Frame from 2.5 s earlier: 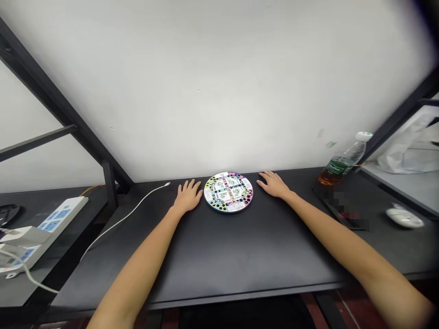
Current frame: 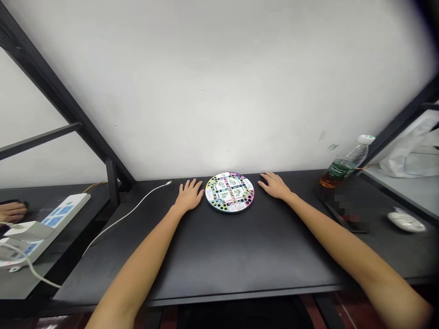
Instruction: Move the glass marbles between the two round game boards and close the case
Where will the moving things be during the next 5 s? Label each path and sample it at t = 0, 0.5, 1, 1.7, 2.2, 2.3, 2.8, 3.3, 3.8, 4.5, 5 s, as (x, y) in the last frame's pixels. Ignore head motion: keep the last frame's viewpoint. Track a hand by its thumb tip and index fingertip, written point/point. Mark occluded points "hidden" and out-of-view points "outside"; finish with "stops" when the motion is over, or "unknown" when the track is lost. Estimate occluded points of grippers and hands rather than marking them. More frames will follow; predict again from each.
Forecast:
round lid with printed game board and black underside: (230, 192) (230, 192) (230, 192) (230, 192) (230, 192) (230, 192) (230, 192) (230, 193) (230, 193) (230, 193) (228, 202)

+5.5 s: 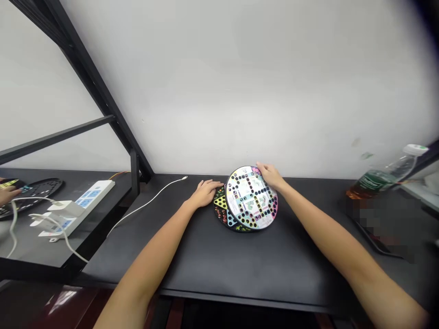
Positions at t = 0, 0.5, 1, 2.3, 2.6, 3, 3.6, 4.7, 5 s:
round lid with printed game board and black underside: (252, 197) (292, 190) (281, 192) (296, 195) stops
round Chinese checkers board with colorful star: (235, 208) (239, 205) (227, 196) (229, 193) stops
bunch of blue glass marbles: hidden (259, 211) (259, 211) (259, 211) (256, 196) (258, 198) (257, 195) stops
left hand: (214, 190)/(223, 185) (217, 189)/(223, 185) (206, 183)/(210, 181) stops
right hand: (256, 163)/(262, 174) (308, 185)/(323, 189) (285, 210)/(287, 210) (250, 194)/(253, 193) (251, 191)/(253, 192) (249, 193)/(253, 194) (249, 187)/(254, 197) (250, 190)/(254, 192) (249, 191)/(254, 197)

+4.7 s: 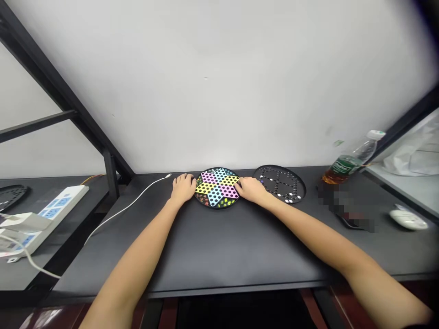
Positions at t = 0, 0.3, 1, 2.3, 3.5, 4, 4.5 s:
bunch of blue glass marbles: (238, 186) (237, 188) (266, 171) (259, 172) stops
right hand: (236, 183)/(240, 186) (234, 185)/(240, 190) (262, 167)/(267, 174) (238, 184)/(236, 184) (261, 175)/(260, 177) (272, 170)/(273, 174) (286, 176)/(290, 177)

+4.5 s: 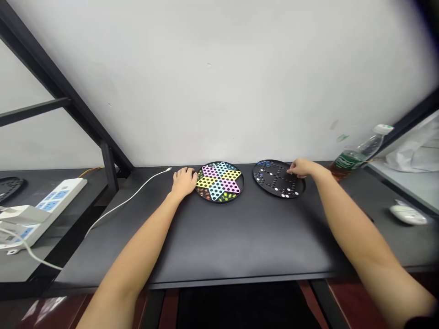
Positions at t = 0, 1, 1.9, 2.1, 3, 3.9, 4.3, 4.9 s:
bunch of yellow glass marbles: (228, 196) (228, 196) (228, 196) (228, 196) (228, 196) (253, 172) (244, 186) (255, 178)
left hand: (195, 174)/(195, 172) (195, 174)/(195, 172) (200, 181)/(204, 184) (205, 184)/(210, 179) (205, 183)/(207, 176) stops
right hand: (288, 171)/(292, 172) (267, 158)/(266, 159) (238, 183)/(240, 186) (237, 182)/(239, 184) (244, 188)/(245, 191) (253, 168)/(253, 167) (241, 188)/(242, 188) (251, 170)/(254, 171)

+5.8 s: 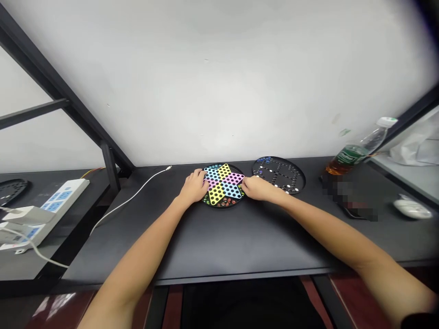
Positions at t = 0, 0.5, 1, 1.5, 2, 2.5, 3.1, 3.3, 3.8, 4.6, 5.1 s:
bunch of yellow glass marbles: (245, 186) (243, 186) (249, 176) (245, 183) (246, 181) (258, 174) (247, 184) (248, 186) (245, 188) (283, 157) (277, 160)
right hand: (241, 184)/(245, 190) (237, 179)/(244, 190) (243, 171)/(247, 179) (239, 179)/(245, 185) (241, 174)/(247, 186) (248, 163)/(253, 170) (241, 188)/(249, 190) (243, 189)/(248, 193) (238, 184)/(246, 193) (278, 150)/(280, 158) (272, 157)/(275, 158)

